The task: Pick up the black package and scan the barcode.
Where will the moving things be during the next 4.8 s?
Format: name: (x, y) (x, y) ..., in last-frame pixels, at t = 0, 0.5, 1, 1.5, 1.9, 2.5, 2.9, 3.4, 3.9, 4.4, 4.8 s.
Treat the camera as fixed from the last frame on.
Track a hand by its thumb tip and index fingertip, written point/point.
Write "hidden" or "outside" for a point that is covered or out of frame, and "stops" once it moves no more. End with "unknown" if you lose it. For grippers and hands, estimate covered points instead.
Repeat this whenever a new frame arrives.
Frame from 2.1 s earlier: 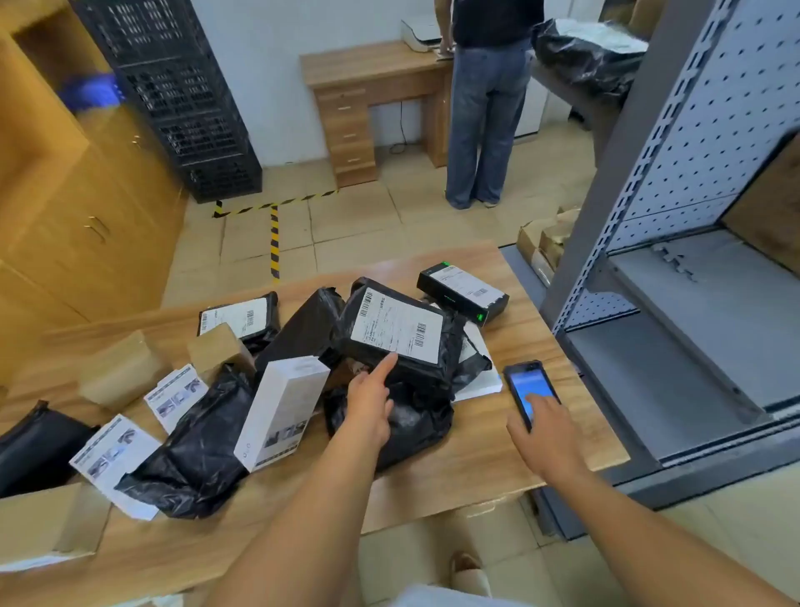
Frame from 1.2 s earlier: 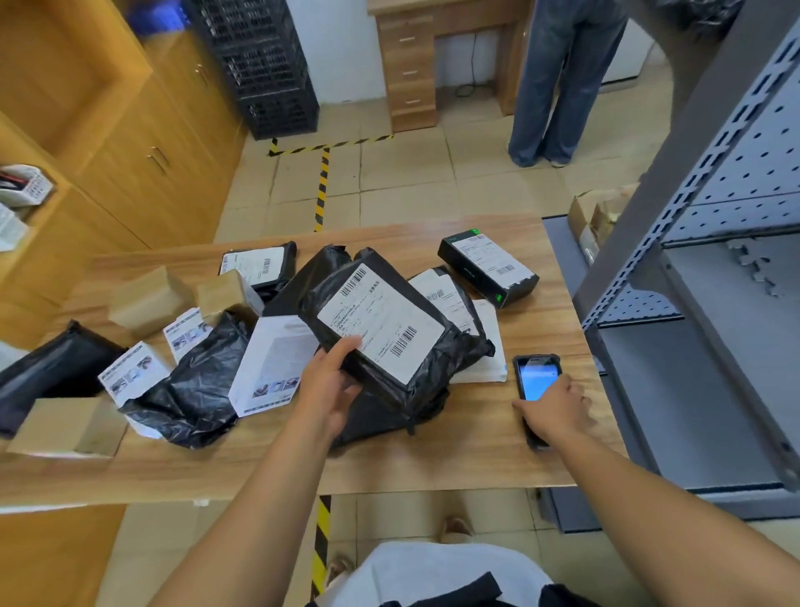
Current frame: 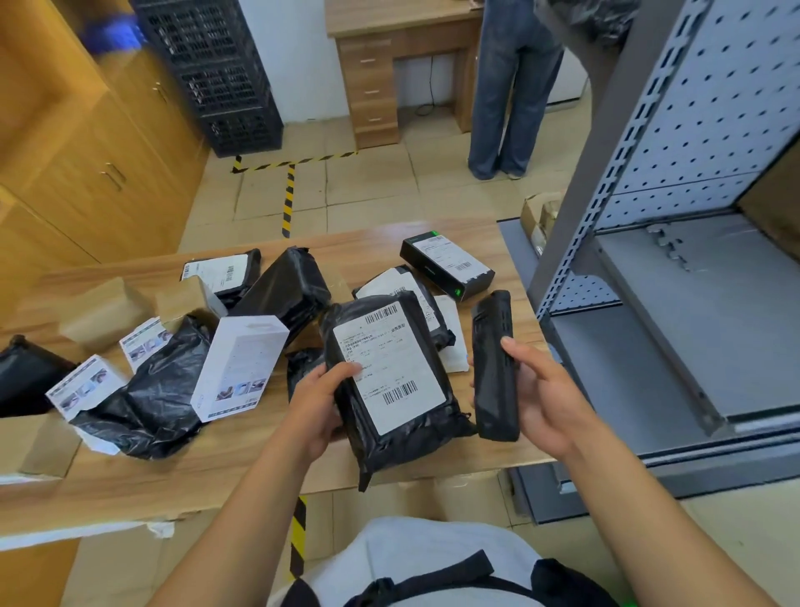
black plastic package with shipping label: (392, 375) (363, 366) (361, 361) (367, 386) (368, 385) (329, 372) (243, 412) (41, 539) outside outside outside
black handheld barcode scanner: (496, 365) (460, 379) (472, 416) (444, 467) (444, 476) (391, 390) (306, 388) (108, 501) outside outside outside
left hand: (364, 371)/(362, 365) (337, 362)/(336, 354) (337, 357)/(338, 348) (348, 377)/(350, 370) (347, 379)/(349, 369) (305, 365)/(307, 354) (210, 417)/(220, 398) outside/(6, 534) outside outside outside
right hand: (497, 347)/(471, 349) (423, 382)/(430, 340) (422, 438)/(460, 384) (387, 480)/(439, 439) (385, 489)/(447, 458) (359, 383)/(379, 348) (285, 385)/(293, 351) (59, 504)/(85, 460) outside outside outside

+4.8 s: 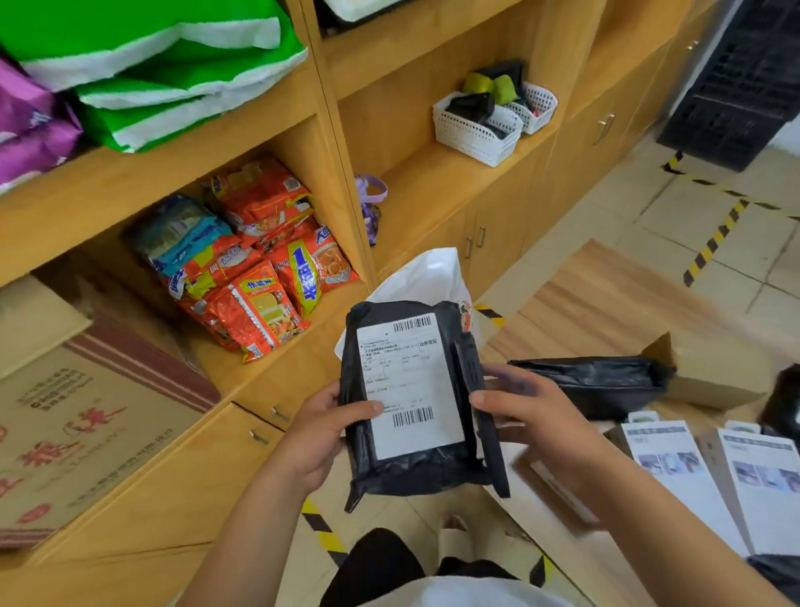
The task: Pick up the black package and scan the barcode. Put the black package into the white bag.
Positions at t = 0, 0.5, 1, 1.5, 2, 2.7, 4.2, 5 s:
black plastic package with shipping label: (410, 394) (392, 275) (402, 291) hidden hidden hidden hidden hidden
black handheld barcode scanner: (482, 413) (499, 346) (496, 357) (521, 374) (595, 414) (685, 508) (728, 581) (737, 572)
black plastic package with shipping label: (594, 383) (594, 383) (594, 383) (594, 383) (578, 383) (573, 379) (530, 384) (462, 372)
white woven bag with orange print: (422, 282) (422, 282) (422, 282) (411, 321) (402, 333) stops
left hand: (383, 408)/(378, 383) (388, 282)/(381, 266) (403, 295)/(393, 280) (415, 305)/(417, 302) (549, 385)/(555, 341) (543, 392)/(547, 354) (539, 414)/(534, 347) (435, 380)/(499, 349)
right hand: (473, 397)/(462, 368) (492, 325)/(505, 313) (494, 343)/(518, 330) (514, 351)/(543, 345) (590, 395)/(610, 381) (694, 486)/(694, 468) (738, 553)/(741, 528) (749, 555)/(755, 527)

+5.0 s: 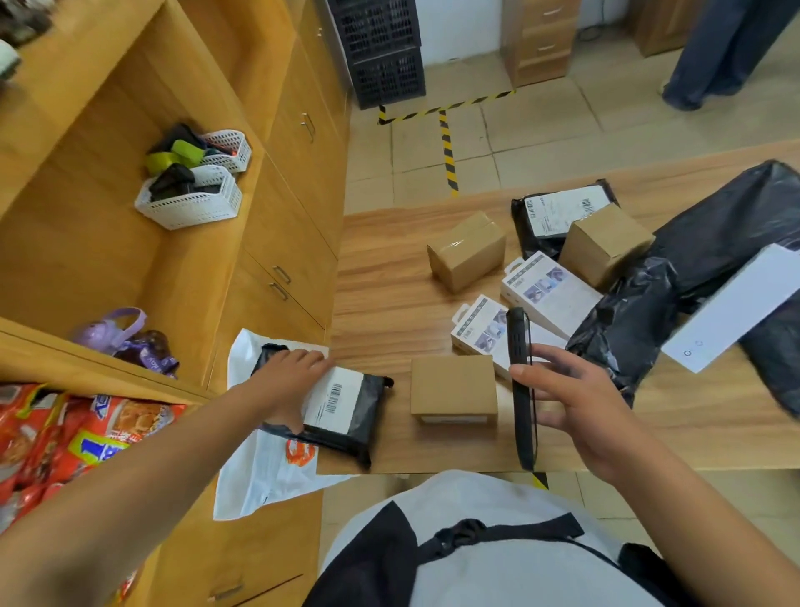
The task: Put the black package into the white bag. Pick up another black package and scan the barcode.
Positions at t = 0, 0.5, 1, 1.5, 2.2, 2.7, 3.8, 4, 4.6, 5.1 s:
black handheld barcode scanner: (521, 388) (510, 397) (455, 389) (399, 409) (398, 457) (392, 461) (427, 406) (442, 395) (412, 402) (326, 410)
black plastic package with shipping label: (325, 403) (363, 401) (360, 395) (359, 392) (362, 394) (364, 395) (366, 395) (368, 397) (313, 412) (222, 443)
left hand: (301, 435)/(332, 360) (329, 391)/(384, 374) (351, 393)/(337, 334) (366, 423)/(340, 364) (363, 426)/(348, 362) (363, 427)/(348, 362) (376, 442)/(337, 387) (377, 442)/(335, 390) (335, 450)/(285, 414) (243, 460)/(203, 446)
right hand: (515, 372)/(511, 347) (498, 380)/(503, 357) (439, 373)/(459, 354) (358, 398)/(405, 364) (354, 464)/(398, 440) (351, 467)/(392, 444) (392, 392)/(424, 372) (410, 378)/(437, 360) (382, 387)/(398, 361) (293, 403)/(319, 379)

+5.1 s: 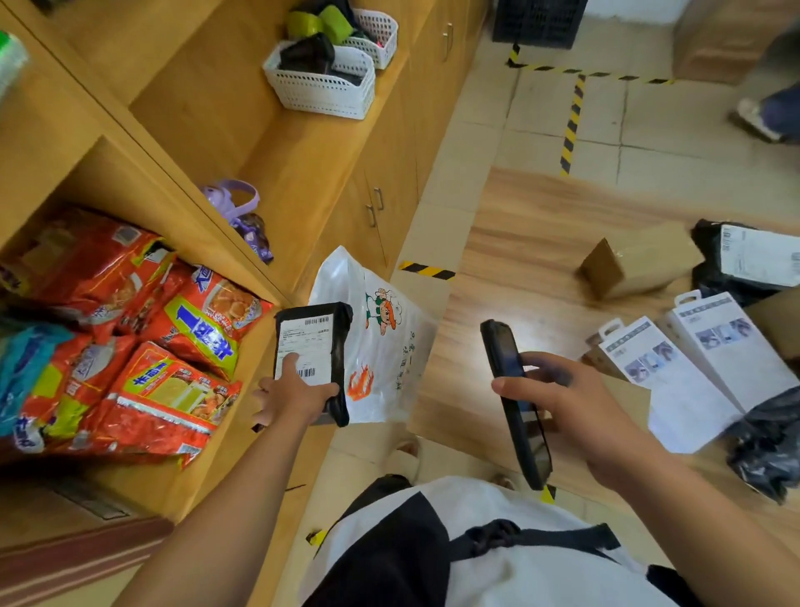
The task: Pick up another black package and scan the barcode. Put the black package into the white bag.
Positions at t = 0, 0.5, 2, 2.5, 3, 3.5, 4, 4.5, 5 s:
black handheld barcode scanner: (518, 403) (458, 405) (433, 415) (470, 407) (486, 415) (488, 431) (501, 424) (596, 449) (757, 483)
black plastic package with shipping label: (309, 359) (319, 352) (382, 338) (382, 338) (382, 338) (382, 338) hidden hidden hidden
white woven bag with orange print: (372, 338) (372, 338) (355, 332) (366, 297) (369, 282) (377, 312) (367, 311) (361, 309) (361, 309)
small cardboard box with barcode label: (622, 403) (622, 403) (622, 403) (622, 403) (622, 403) (622, 403) (622, 403) (622, 403) (606, 409)
left hand: (335, 389)/(296, 358) (358, 372)/(305, 353) (367, 400)/(381, 367) (352, 311)/(379, 278) (352, 283)/(384, 248) (384, 382)/(401, 346) (375, 367)/(385, 344) (462, 344)/(475, 319) (550, 430)/(589, 376)
right hand: (497, 385)/(497, 358) (438, 384)/(459, 358) (430, 398)/(439, 377) (462, 382)/(483, 371) (481, 390)/(503, 378) (482, 411)/(493, 396) (499, 407)/(504, 396) (585, 423)/(592, 412) (754, 454)/(741, 446)

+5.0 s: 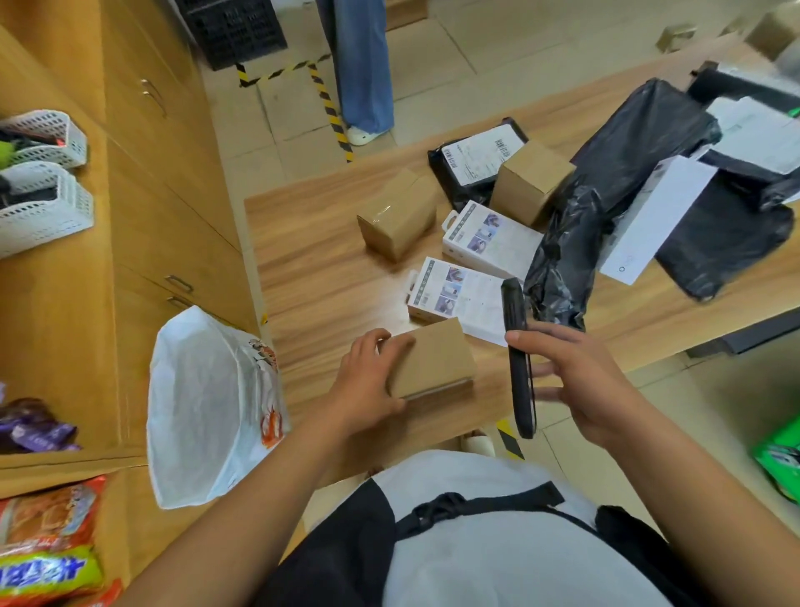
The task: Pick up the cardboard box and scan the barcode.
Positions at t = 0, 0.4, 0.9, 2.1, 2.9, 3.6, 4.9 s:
black handheld barcode scanner: (519, 357) (519, 339) (508, 349) (490, 398) (469, 431) (496, 438) (311, 419)
small cardboard box with barcode label: (428, 359) (415, 366) (383, 372) (395, 365) (394, 365) (393, 364) (154, 397)
left hand: (407, 404)/(409, 337) (389, 385)/(379, 362) (396, 410)/(386, 406) (368, 370)/(360, 348) (367, 365)/(362, 347) (386, 404)/(367, 337) (176, 411)/(127, 417)
right hand: (503, 338)/(499, 334) (502, 321)/(499, 319) (490, 333)/(483, 331) (439, 397)/(475, 343) (416, 438)/(465, 406) (436, 435)/(494, 418) (279, 409)/(300, 393)

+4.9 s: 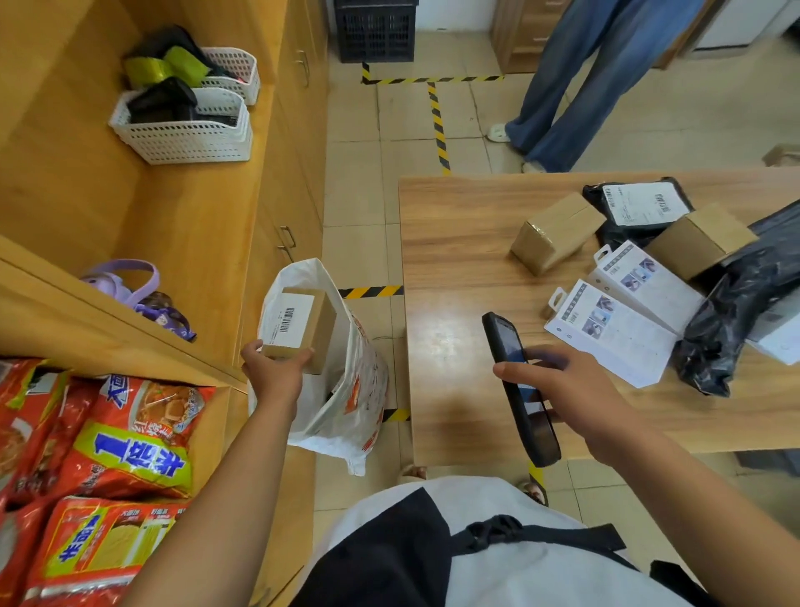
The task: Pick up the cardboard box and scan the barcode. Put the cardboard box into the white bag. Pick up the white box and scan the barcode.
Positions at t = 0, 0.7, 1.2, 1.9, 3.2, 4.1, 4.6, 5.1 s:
black handheld barcode scanner: (521, 388) (750, 423) outside outside outside outside outside (791, 473)
white product box with hang tab: (610, 332) (610, 332) (614, 330) (579, 351) (593, 369) (577, 372) (568, 379) (581, 383)
left hand: (315, 348)/(265, 339) (557, 347)/(553, 310) (656, 386)/(660, 321) (594, 420)/(587, 381) (600, 404)/(579, 374) (572, 405)/(556, 340) (557, 375)/(526, 345) (560, 376)/(567, 346)
right hand: (496, 369)/(505, 362) (737, 387)/(715, 385) outside outside/(777, 385) outside outside outside/(799, 432) (792, 451)/(734, 434)

